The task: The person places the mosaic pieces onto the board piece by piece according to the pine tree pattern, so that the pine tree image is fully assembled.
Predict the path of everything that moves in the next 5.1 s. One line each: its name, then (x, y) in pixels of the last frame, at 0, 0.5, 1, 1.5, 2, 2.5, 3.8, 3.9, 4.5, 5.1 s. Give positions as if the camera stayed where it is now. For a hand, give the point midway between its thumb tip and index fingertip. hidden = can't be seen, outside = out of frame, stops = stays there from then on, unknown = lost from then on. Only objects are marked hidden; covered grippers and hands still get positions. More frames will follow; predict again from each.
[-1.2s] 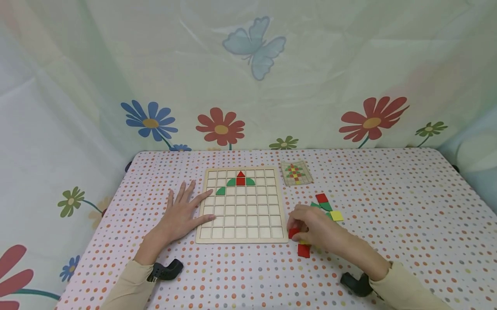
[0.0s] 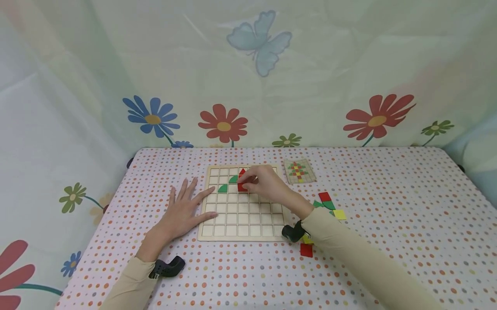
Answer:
red square tile: (242, 188) (235, 187) stops
yellow square tile: (307, 239) hidden hidden hidden hidden hidden (308, 238) (308, 238) (309, 238) (296, 218)
right hand: (252, 186) (244, 184) (242, 185) (241, 185) (241, 185) (242, 187) (314, 243) (314, 243) (315, 243) (304, 222)

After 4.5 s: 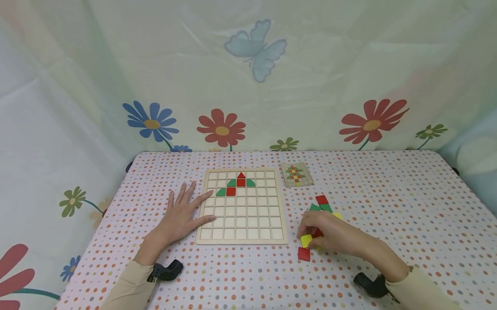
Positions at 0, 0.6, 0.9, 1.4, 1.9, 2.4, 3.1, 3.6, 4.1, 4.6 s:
yellow square tile: (306, 240) (293, 221) (271, 201) (247, 191) (241, 191) stops
right hand: (312, 245) (301, 224) (279, 203) (256, 190) (250, 189) (250, 189) (251, 190) (261, 199) (296, 245) (310, 258)

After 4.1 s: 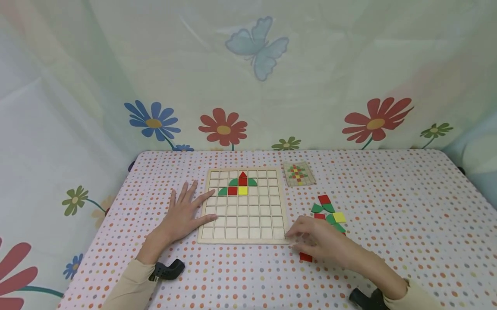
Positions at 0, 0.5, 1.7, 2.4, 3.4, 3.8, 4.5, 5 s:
red square tile: (306, 257) (306, 254) (297, 248) (257, 189) stops
right hand: (298, 245) (312, 259) (303, 250) (266, 191) (261, 189) (261, 189) (261, 189) (268, 189)

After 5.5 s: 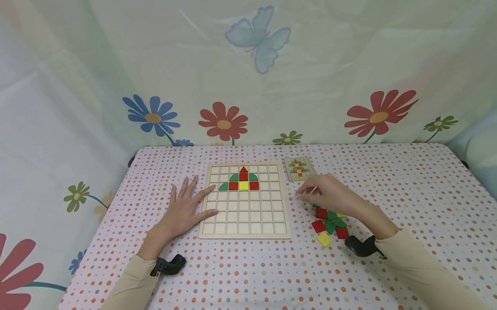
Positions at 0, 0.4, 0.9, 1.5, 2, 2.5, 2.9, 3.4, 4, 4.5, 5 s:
green quarter-circle tile: (318, 203) (318, 204) (313, 203) (311, 203) (296, 194) (276, 185) (268, 183) (265, 185) stops
right hand: (310, 198) (325, 207) (321, 206) (321, 207) (304, 199) (284, 188) (278, 189) (274, 184) stops

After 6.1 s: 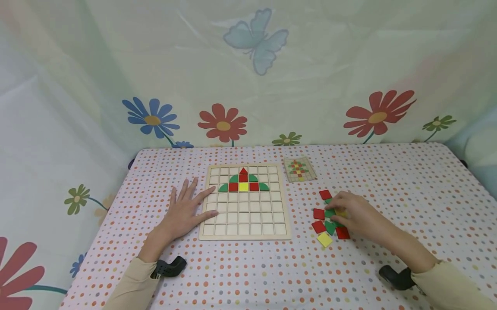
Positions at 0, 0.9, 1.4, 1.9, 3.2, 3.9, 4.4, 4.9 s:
green quarter-circle tile: (330, 213) (330, 212) (311, 203) (258, 195) (233, 198) stops
right hand: (338, 218) (340, 216) (321, 207) (269, 195) (243, 196) (246, 199) (272, 207) (314, 216)

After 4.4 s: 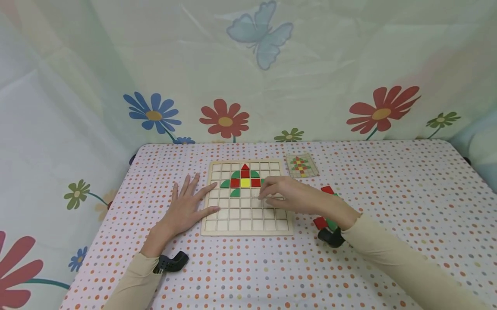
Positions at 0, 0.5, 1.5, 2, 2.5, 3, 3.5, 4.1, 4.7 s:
red square tile: (314, 208) (313, 207) (312, 209) (299, 207) (254, 195) (246, 193) stops
right hand: (274, 204) (316, 213) (320, 213) (308, 209) (264, 195) (255, 190) stops

